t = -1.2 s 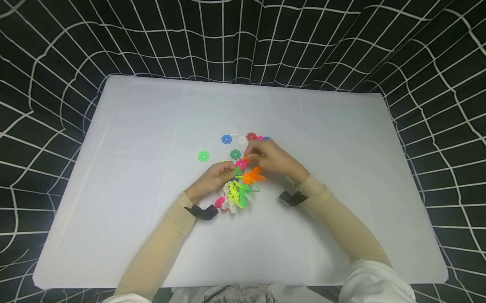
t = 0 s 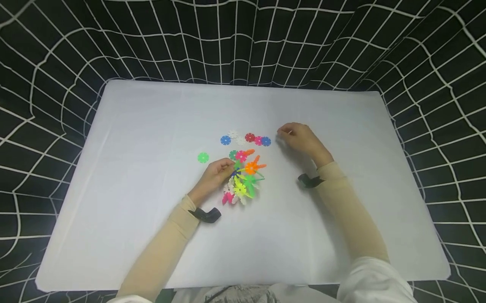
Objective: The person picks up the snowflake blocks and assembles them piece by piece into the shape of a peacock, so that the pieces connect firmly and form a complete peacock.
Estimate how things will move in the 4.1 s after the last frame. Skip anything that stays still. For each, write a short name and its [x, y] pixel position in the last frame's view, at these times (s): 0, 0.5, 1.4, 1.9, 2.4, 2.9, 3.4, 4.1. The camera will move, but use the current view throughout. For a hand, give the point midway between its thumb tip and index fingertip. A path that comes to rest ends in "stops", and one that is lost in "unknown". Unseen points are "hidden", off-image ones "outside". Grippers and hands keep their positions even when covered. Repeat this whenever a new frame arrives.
multicolored snowflake block assembly: [244, 180] [243, 183] [242, 184] [241, 185] [241, 185] [241, 185] [246, 176] [288, 149]
orange snowflake block: [249, 152] [252, 156] [252, 158] [253, 158] [253, 160] [252, 160] [250, 151] [284, 126]
blue snowflake block: [266, 141] [258, 141] [248, 152] [247, 153] [246, 155] [244, 156] [245, 147] [277, 122]
left hand: [241, 169] [242, 171] [242, 172] [241, 172] [240, 172] [241, 172] [242, 167] [280, 143]
right hand: [282, 133] [263, 142] [253, 151] [252, 153] [251, 155] [250, 156] [256, 142] [317, 148]

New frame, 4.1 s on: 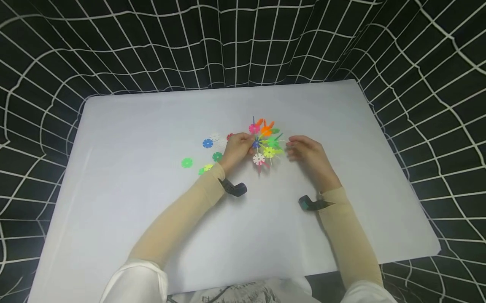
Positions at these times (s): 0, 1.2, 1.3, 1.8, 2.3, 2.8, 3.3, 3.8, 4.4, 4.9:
light green snowflake block: [187, 162] [187, 162] [187, 162] [187, 162] [187, 162] [186, 162] [188, 142] [204, 142] [206, 149] [203, 145]
dark green snowflake block: [217, 157] [217, 157] [217, 157] [217, 157] [217, 157] [218, 156] [220, 149] [216, 142] [215, 147] [212, 141]
left hand: [258, 140] [248, 131] [239, 128] [199, 128] [189, 153] [190, 162] [200, 146] [205, 147] stops
right hand: [295, 142] [303, 135] [296, 130] [232, 133] [216, 152] [219, 158] [219, 152] [219, 143] [216, 147] [221, 169]

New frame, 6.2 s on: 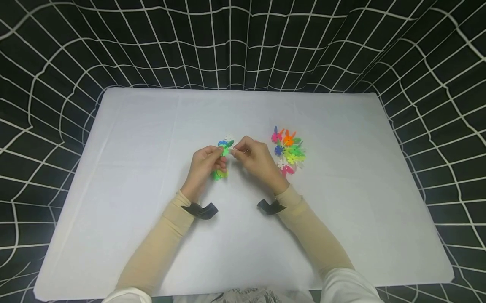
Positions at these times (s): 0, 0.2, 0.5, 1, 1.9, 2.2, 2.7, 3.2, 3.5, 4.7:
light green snowflake block: [226, 151] [226, 153] [227, 153] [220, 148] [221, 149] [214, 145] [213, 145] [210, 143] [213, 144] [210, 140]
dark green snowflake block: [229, 144] [230, 144] [230, 145] [224, 139] [224, 140] [219, 139] [219, 140] [215, 138] [218, 139] [212, 132]
white snowflake block: [232, 151] [233, 153] [232, 152] [228, 151] [226, 154] [221, 155] [221, 152] [219, 151] [222, 152] [219, 144]
yellow snowflake block: [223, 174] [223, 174] [223, 174] [223, 174] [223, 174] [223, 174] [230, 158] [231, 151] [233, 150] [226, 142]
left hand: [229, 152] [230, 154] [230, 154] [224, 149] [224, 154] [219, 147] [221, 148] [218, 146] [221, 148] [218, 144]
right hand: [238, 152] [239, 153] [239, 153] [235, 154] [233, 155] [231, 161] [234, 162] [236, 153] [236, 153] [228, 159]

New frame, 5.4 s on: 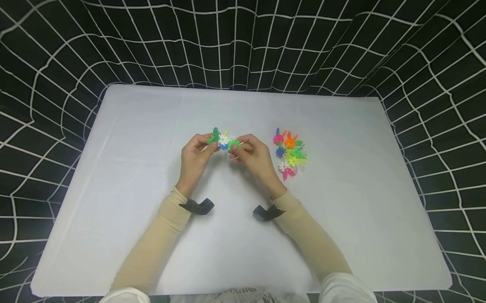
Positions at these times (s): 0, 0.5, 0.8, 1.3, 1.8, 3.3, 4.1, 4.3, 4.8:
multicolored snowflake block assembly: [290, 153] [290, 153] [290, 153] [286, 151] [283, 143] [261, 143] [256, 147] [258, 148] [288, 134]
blue snowflake block: [277, 132] [277, 132] [277, 132] [278, 131] [267, 141] [280, 161] [270, 164] [280, 159] [314, 137]
light green snowflake block: [213, 141] [218, 143] [216, 143] [213, 140] [216, 142] [234, 152] [235, 153] [240, 154] hidden
dark green snowflake block: [216, 133] [222, 135] [221, 136] [219, 134] [221, 135] [244, 152] [244, 154] [249, 152] hidden
white snowflake block: [223, 141] [228, 145] [226, 146] [222, 146] [223, 149] [238, 163] [238, 164] [243, 163] hidden
yellow snowflake block: [226, 135] [230, 140] [231, 141] hidden hidden hidden [233, 169] [237, 168] hidden
light green snowflake block: [234, 145] [237, 143] [234, 146] [228, 150] [229, 152] [241, 171] [242, 173] [245, 171] hidden
left hand: [220, 144] [225, 148] [224, 146] [220, 141] [222, 144] [243, 154] [244, 154] [237, 144] [230, 144]
right hand: [237, 146] [239, 147] [238, 151] [290, 147] [292, 150] [266, 154] [261, 159] [266, 159] [291, 139]

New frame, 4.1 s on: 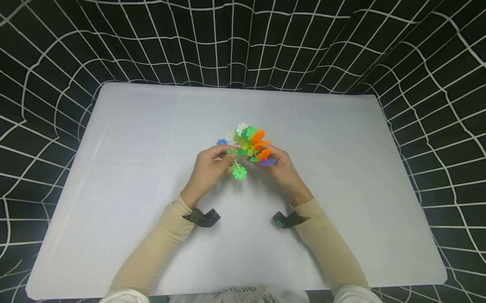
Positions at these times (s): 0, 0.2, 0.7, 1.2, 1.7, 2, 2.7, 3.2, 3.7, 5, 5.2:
multicolored snowflake block assembly: [254, 146] [257, 146] [286, 132] [291, 135] [294, 134] [295, 135] stops
blue snowflake block: [268, 162] [278, 158] [313, 135] [317, 133] [319, 136] [320, 139] [318, 145] stops
red snowflake block: [247, 141] [247, 141] [247, 141] [247, 141] [247, 141] [247, 141] [247, 141] [247, 141] [240, 144] [226, 139] [224, 137]
left hand: [242, 152] [235, 143] [228, 143] [228, 145] [228, 145] [228, 146] [216, 141] [225, 142] [225, 150] [228, 145] [225, 144]
right hand: [260, 158] [264, 158] [289, 137] [299, 136] [303, 136] [304, 142] [274, 157] [253, 142] [246, 145] [255, 143] [259, 147]

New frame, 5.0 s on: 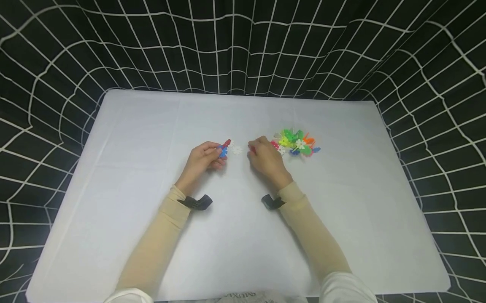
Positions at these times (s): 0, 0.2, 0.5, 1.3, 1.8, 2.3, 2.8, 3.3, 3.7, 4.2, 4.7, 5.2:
blue snowflake block: [222, 152] [221, 151] [223, 151] [223, 153] [218, 148] [216, 146] [212, 143] [214, 143] [217, 143] [213, 141] [203, 136] [201, 136]
red snowflake block: [226, 144] [224, 142] [224, 141] [226, 144] [225, 145] [225, 141] [219, 138] [221, 137] [224, 138] [220, 135] [210, 129] [208, 129]
pink snowflake block: hidden [253, 150] [245, 152] [231, 154] [219, 158] [221, 156] [217, 153] [219, 152] [222, 152] [218, 149] [212, 144] [211, 141]
white snowflake block: [237, 150] [237, 150] [237, 150] hidden hidden [232, 153] [228, 155] [228, 155] [230, 156] [227, 152] [221, 143] [219, 138]
white snowflake block: [232, 143] [232, 143] [232, 143] [232, 143] [232, 143] [232, 143] [232, 143] [232, 143] [232, 143] [232, 143] [228, 149] [225, 155]
left hand: [228, 150] [225, 148] [225, 149] [229, 151] [224, 149] [223, 147] [219, 143] [220, 143] [223, 145] [219, 143] [210, 138] [210, 137]
right hand: [255, 148] [259, 152] [250, 153] [233, 158] [244, 147] [237, 154] [235, 156] [236, 157] [238, 156] [235, 152] [234, 140] [232, 153]

